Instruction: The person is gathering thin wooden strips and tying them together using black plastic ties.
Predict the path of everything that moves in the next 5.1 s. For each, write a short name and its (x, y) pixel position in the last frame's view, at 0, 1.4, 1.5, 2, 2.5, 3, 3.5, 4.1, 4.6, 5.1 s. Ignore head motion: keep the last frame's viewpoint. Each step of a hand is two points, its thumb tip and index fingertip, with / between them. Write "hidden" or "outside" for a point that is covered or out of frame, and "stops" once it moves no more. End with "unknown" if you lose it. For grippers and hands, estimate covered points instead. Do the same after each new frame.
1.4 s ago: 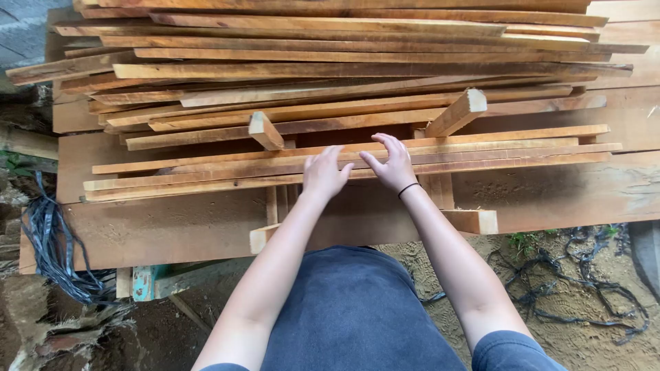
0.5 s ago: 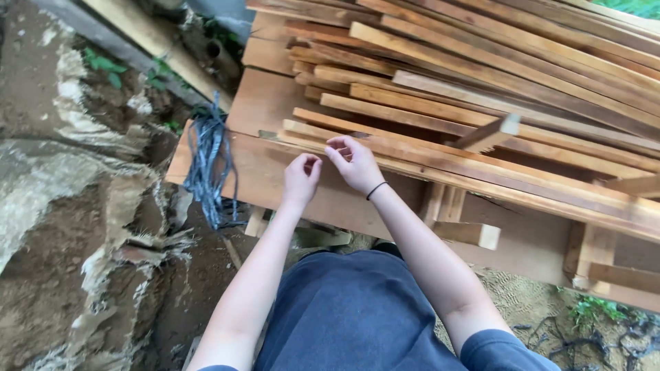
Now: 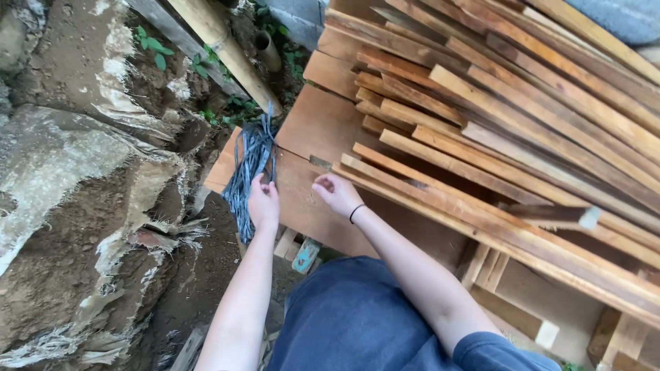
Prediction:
black plastic tie: hidden (434, 167) (433, 168) (477, 222) (413, 222) (464, 195) (462, 196) (457, 195) (454, 199) (451, 204)
left hand: (271, 185)/(263, 175) (381, 204)/(400, 205) (382, 204)/(405, 200) (399, 194)/(413, 187) (409, 215)/(404, 218) (453, 215)/(443, 224) (482, 183)/(466, 189) (490, 173)/(463, 182) (464, 201)/(455, 201) (459, 199)/(450, 203)
right hand: (315, 188)/(316, 183) (452, 172)/(448, 175) (448, 170)/(443, 174) (449, 174)/(445, 174) (468, 174)/(462, 171) (477, 182)/(472, 185) (465, 194)/(463, 196) (457, 191)/(451, 187) (461, 186)/(461, 189) (461, 200)/(462, 203)

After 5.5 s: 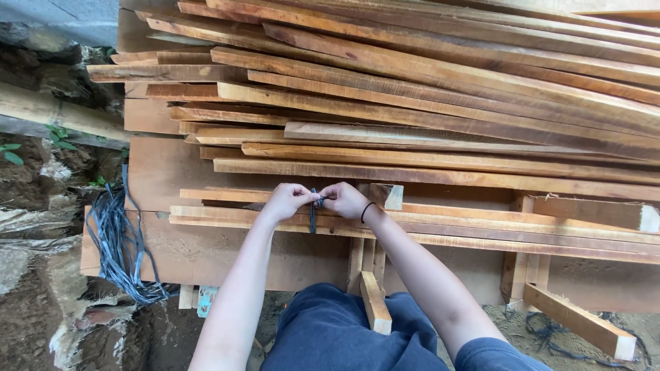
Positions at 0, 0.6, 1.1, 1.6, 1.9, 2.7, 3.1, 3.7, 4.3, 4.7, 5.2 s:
black plastic tie: (313, 208) (315, 207) (317, 195) (320, 202) (319, 206) (318, 202) (319, 198) (321, 208) (320, 210) (317, 204) (317, 204)
left hand: (316, 199)/(312, 199) (313, 198)/(313, 198) (316, 203)/(314, 219) (320, 221)/(315, 238) (310, 219)/(317, 226) (315, 224)/(310, 228) (321, 223)/(315, 229) (321, 230)/(317, 240) (295, 193)/(298, 207) (303, 181)/(306, 194) (315, 168)/(317, 179)
right hand: (324, 205)/(320, 206) (322, 198)/(314, 191) (314, 179)/(317, 189) (320, 181)/(324, 189) (322, 174)/(319, 186) (315, 182)/(320, 188) (317, 174)/(319, 183) (319, 190)/(325, 197) (318, 185)/(317, 194) (322, 190)/(317, 193) (318, 194)/(319, 201)

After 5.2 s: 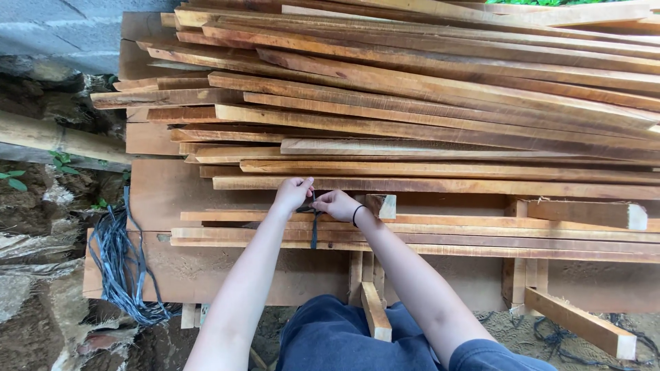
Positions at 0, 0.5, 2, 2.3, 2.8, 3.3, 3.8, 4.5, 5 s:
left hand: (311, 180)/(313, 191) (304, 204)/(306, 204) (310, 201)/(308, 199) (309, 206)/(307, 207) (316, 227)/(320, 237) (328, 243)/(326, 244) (329, 228)/(324, 235) (334, 238)/(333, 245) (334, 236)/(333, 247)
right hand: (315, 206)/(316, 212) (316, 199)/(317, 206) (314, 194)/(310, 197) (315, 202)/(313, 198) (312, 197)/(312, 201) (320, 197)/(318, 198) (316, 201)/(318, 202) (317, 203)/(312, 204) (312, 202)/(311, 202)

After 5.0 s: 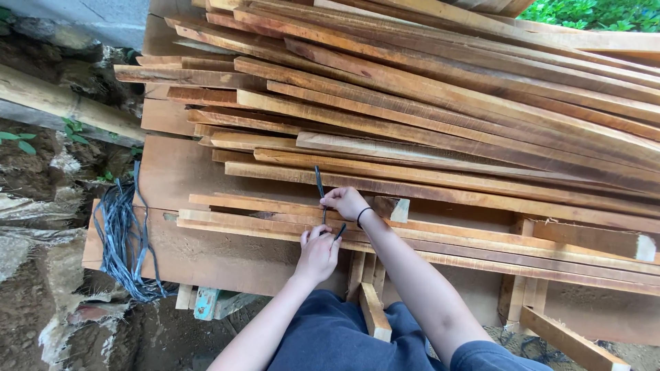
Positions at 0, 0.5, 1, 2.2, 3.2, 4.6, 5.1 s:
left hand: (340, 239)/(337, 249) (289, 204)/(305, 212) (317, 175)/(320, 186) (316, 206)/(315, 207) (314, 206)/(314, 207) (319, 187)/(314, 193) (314, 205)/(299, 187)
right hand: (321, 202)/(320, 202) (325, 201)/(326, 200) (321, 206)/(320, 208) (322, 209)/(319, 202) (324, 205)/(323, 205) (329, 220)/(337, 222) (343, 227)/(350, 206)

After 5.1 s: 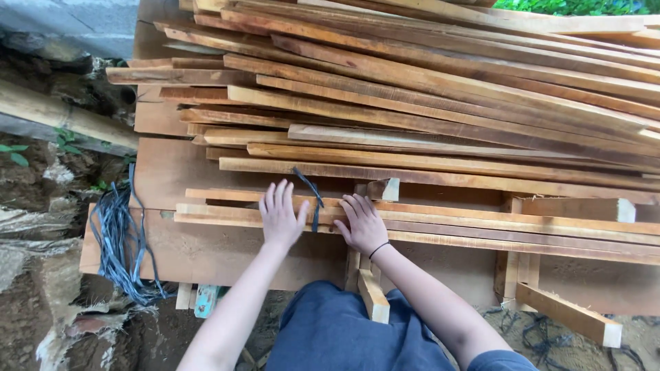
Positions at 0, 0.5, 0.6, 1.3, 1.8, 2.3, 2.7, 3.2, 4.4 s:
black plastic tie: hidden hidden hidden hidden (151, 252) (216, 212) (335, 263) (464, 287) (436, 278)
left hand: (306, 202)/(290, 184) (308, 208)/(290, 189) (307, 207)/(290, 186) (186, 246)/(183, 236) (154, 259)/(156, 257) (194, 253)/(195, 251) (266, 258)/(269, 256) (395, 274)/(390, 261) (464, 223)/(462, 227)
right hand: (335, 222)/(341, 201) (326, 225)/(333, 195) (325, 225)/(332, 193) (213, 225)/(207, 215) (162, 268)/(166, 260) (213, 206)/(210, 210) (325, 232)/(321, 228) (464, 271)/(452, 260) (429, 269)/(425, 272)

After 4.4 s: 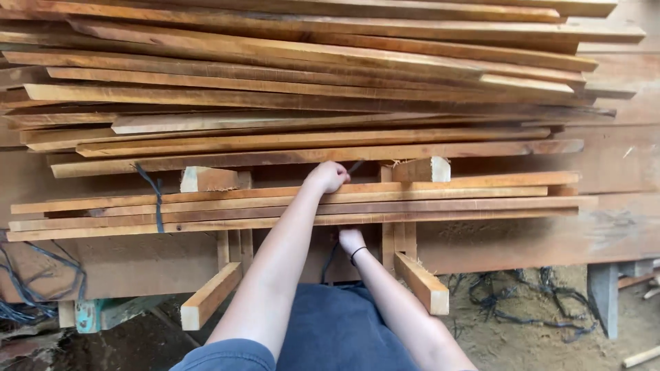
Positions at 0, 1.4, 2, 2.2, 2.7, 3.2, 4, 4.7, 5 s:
black plastic tie: (338, 237) (351, 192) (352, 189) (345, 178) (345, 182) (345, 185) (338, 182) (340, 188) (338, 191)
left hand: (344, 176)/(347, 181) (336, 162)/(337, 164) (332, 157)/(337, 163) (342, 172)/(345, 174) (344, 169)/(340, 179) (343, 176)/(345, 174) (340, 168)/(339, 175) (339, 164)/(342, 175) (335, 157)/(335, 168)
right hand: (341, 230)/(339, 234) (401, 176)/(348, 172) (364, 182)/(344, 168) (339, 183)/(339, 180) (343, 177)/(338, 177) (348, 174)/(354, 172) (339, 190)/(341, 183) (340, 205)/(337, 207) (341, 204)/(338, 202)

